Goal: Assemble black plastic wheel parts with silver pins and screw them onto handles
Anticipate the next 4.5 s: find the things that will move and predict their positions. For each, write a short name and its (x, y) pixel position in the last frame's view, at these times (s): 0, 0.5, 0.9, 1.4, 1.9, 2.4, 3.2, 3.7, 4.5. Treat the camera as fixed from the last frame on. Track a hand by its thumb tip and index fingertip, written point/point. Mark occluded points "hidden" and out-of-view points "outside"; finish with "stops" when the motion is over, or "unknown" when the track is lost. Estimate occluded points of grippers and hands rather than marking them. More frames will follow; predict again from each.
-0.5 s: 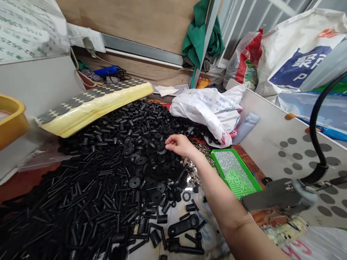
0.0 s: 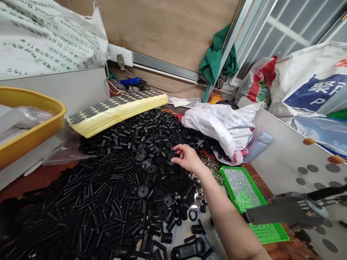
black plastic wheel part: (173, 157) (176, 157) (193, 167) (189, 164) (195, 169) (195, 172) (193, 174) (200, 166) (197, 163)
silver metal pin: hidden hidden hidden (214, 174) (215, 167) (216, 167) (204, 168) (204, 167) (206, 164)
right hand: (173, 160)/(172, 152) (174, 162)/(178, 153) (186, 176)/(193, 165) (211, 170)/(211, 168) (213, 165)/(213, 166) (221, 161)/(219, 159) (211, 164)/(211, 165) (210, 164)/(212, 167) (212, 169)/(213, 172)

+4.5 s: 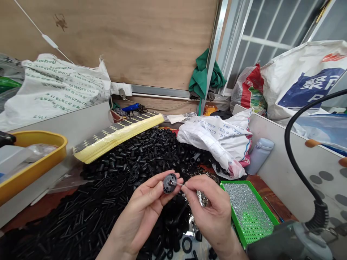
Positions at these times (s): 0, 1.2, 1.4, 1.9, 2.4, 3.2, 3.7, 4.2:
black plastic wheel part: (170, 183) (167, 186) (166, 186) (166, 192) (168, 196) (164, 191) (168, 190) (170, 190)
silver metal pin: (178, 184) (172, 185) (173, 188) (190, 178) (177, 188) (169, 193) (171, 192) (173, 191)
left hand: (169, 180)/(173, 171) (165, 176)/(175, 178) (164, 174)/(176, 178) (164, 176)/(177, 186) (168, 174)/(175, 193) (164, 171)/(171, 187) (170, 173)/(175, 185) (172, 173)/(175, 185)
right hand: (186, 188)/(183, 193) (181, 189)/(176, 194) (179, 191)/(175, 197) (186, 181)/(186, 175) (181, 188)/(183, 188) (174, 195)/(171, 199) (173, 193)/(167, 195) (176, 192)/(169, 191)

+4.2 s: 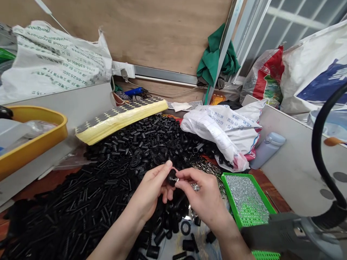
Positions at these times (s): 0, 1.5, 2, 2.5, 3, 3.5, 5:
black plastic wheel part: (172, 178) (178, 175) (180, 177) (176, 176) (178, 176) stops
silver metal pin: (175, 179) hidden hidden (179, 176) (182, 175) (179, 176) (181, 174)
left hand: (175, 161)/(178, 172) (179, 169)/(183, 168) (181, 170)/(184, 169) (179, 171)/(181, 171) (180, 170)/(185, 169) (179, 171)/(182, 170) (177, 169)/(179, 169)
right hand: (179, 180)/(171, 179) (182, 175)/(180, 183) (184, 173)/(184, 183) (185, 175)/(177, 177) (186, 173)/(181, 177) (185, 174)/(178, 177) (188, 171)/(182, 176)

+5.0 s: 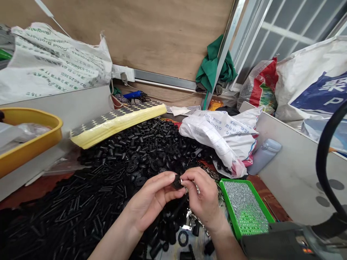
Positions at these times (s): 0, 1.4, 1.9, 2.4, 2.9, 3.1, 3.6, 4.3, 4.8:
black plastic wheel part: (177, 182) (178, 184) (178, 180) (173, 215) (176, 235) (177, 234) (180, 238) (184, 234) (185, 230)
silver metal pin: (181, 181) (180, 183) (181, 180) (177, 214) (180, 236) (181, 236) (184, 238) (187, 234) (189, 230)
left hand: (176, 177)/(178, 176) (182, 183)/(184, 177) (180, 183)/(182, 172) (175, 220)/(176, 203) (178, 240)/(181, 220) (179, 243)/(181, 219) (185, 239)/(187, 223) (189, 247)/(188, 224) (187, 235)/(188, 221)
right hand: (187, 179)/(181, 184) (185, 182)/(180, 187) (188, 180)/(183, 184) (183, 212)/(175, 217) (185, 233)/(181, 239) (185, 231)/(181, 239) (188, 232)/(183, 241) (191, 232)/(189, 240) (193, 229)/(190, 236)

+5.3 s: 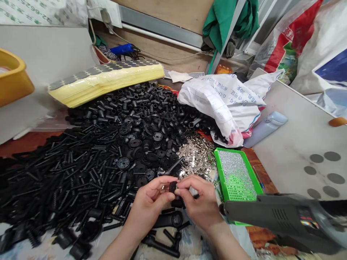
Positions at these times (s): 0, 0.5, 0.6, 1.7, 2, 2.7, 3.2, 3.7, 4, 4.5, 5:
black plastic wheel part: (173, 187) (172, 187) (171, 186) (172, 189) (171, 187) (171, 187) (171, 191) (170, 194) (168, 193) (171, 192) (171, 195)
silver metal pin: (177, 186) (176, 187) (176, 187) (176, 188) (175, 187) (175, 187) (175, 190) (173, 193) (172, 193) (175, 190) (175, 194)
left hand: (175, 192)/(177, 181) (175, 192)/(177, 181) (174, 190)/(176, 180) (173, 195)/(176, 183) (175, 193)/(176, 180) (172, 186)/(169, 189) (171, 189)/(168, 193) (172, 190)/(166, 197) (171, 188)/(166, 195) (171, 189)/(168, 194) (171, 191)/(171, 189)
right hand: (178, 187)/(177, 193) (181, 187)/(177, 191) (180, 186)/(176, 191) (180, 189)/(176, 193) (180, 189)/(176, 192) (177, 190)/(174, 188) (174, 194)/(171, 189) (170, 199)/(163, 186) (168, 198)/(162, 184) (176, 187)/(171, 188) (175, 194)/(173, 197)

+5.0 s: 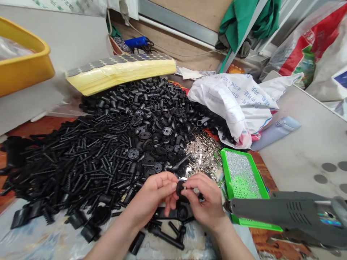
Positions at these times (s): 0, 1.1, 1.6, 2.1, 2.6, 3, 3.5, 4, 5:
left hand: (181, 184)/(179, 182) (183, 193)/(182, 181) (180, 192)/(181, 181) (177, 190)/(182, 181) (179, 191)/(183, 182) (183, 190)/(183, 180) (182, 193)/(181, 181) (181, 196)/(181, 180) (176, 192)/(183, 182)
right hand: (184, 188)/(183, 191) (185, 187)/(185, 195) (184, 186)/(183, 192) (184, 186)/(185, 194) (186, 186)/(188, 197) (186, 185)/(186, 192) (185, 186)/(183, 194) (185, 189)/(183, 196) (186, 191)/(182, 192)

